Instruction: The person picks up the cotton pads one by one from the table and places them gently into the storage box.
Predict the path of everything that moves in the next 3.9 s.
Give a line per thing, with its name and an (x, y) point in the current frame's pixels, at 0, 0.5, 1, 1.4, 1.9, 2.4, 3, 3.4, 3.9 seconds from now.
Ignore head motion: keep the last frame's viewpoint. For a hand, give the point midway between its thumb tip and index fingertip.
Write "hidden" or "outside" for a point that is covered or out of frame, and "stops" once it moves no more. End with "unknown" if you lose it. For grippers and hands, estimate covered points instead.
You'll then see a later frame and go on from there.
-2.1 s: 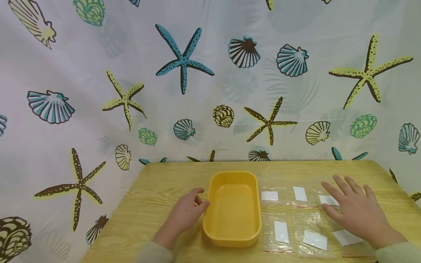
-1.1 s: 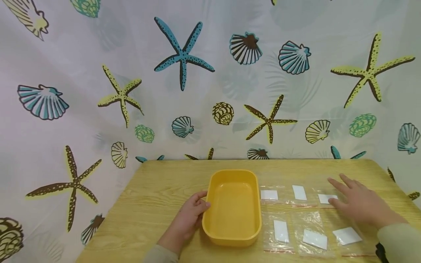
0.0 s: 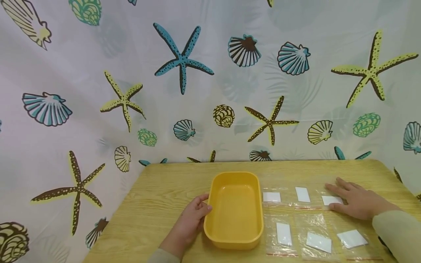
cotton pad in clear zip bag: (332, 199) (332, 199) (332, 199) (331, 199) (331, 198) (331, 196) (332, 191) (327, 185) (310, 185)
right hand: (304, 189) (303, 190) (303, 190) (303, 190) (303, 190) (303, 188) (306, 186) (303, 182) (289, 182)

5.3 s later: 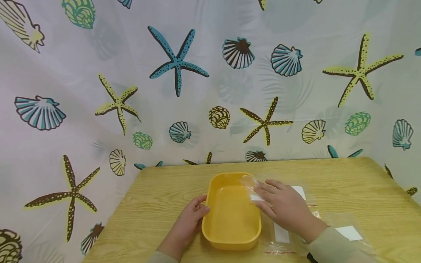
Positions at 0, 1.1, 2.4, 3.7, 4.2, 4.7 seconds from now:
cotton pad in clear zip bag: (255, 194) (233, 194) (236, 222) stops
right hand: (240, 190) (220, 191) (228, 190) (252, 182) (263, 179) (272, 181)

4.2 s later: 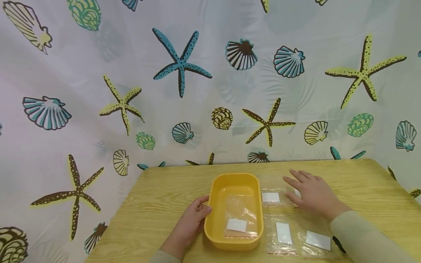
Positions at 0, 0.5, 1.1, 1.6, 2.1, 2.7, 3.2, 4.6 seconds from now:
right hand: (265, 180) (275, 182) (276, 187) (276, 189) (276, 191) (276, 190) (276, 189) (279, 186)

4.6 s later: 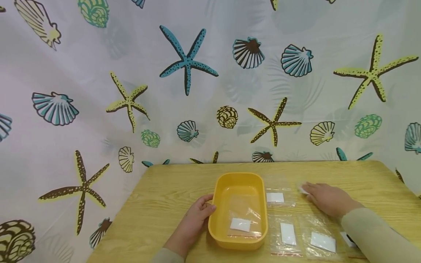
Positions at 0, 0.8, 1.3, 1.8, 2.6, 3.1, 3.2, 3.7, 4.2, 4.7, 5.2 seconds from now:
cotton pad in clear zip bag: (303, 189) (285, 180) (269, 183) (253, 189) (240, 198) (238, 211) stops
right hand: (284, 186) (267, 178) (253, 180) (239, 185) (226, 193) (226, 196) (226, 196) (234, 191) (250, 182) (261, 181) (258, 181)

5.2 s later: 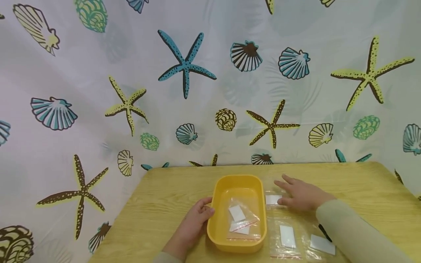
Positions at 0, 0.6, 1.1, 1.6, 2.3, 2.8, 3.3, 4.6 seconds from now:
cotton pad in clear zip bag: (274, 199) (274, 199) (274, 199) (274, 197) (274, 196) (276, 195) (279, 198) (261, 196)

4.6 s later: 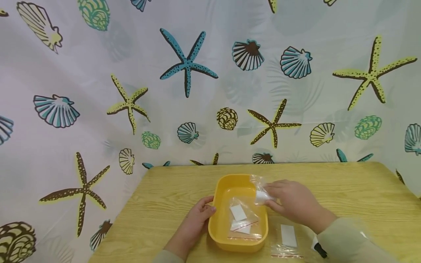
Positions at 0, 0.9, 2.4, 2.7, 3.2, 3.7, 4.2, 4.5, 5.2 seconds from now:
cotton pad in clear zip bag: (262, 194) (246, 226) stops
cotton pad in clear zip bag: (288, 236) (288, 236) (288, 236) (287, 235) (285, 223) (283, 211) (277, 201) (267, 199) (256, 195)
right hand: (247, 190) (237, 193) (267, 221) (267, 222) (267, 214) (267, 202) (260, 192) (253, 190) (242, 188)

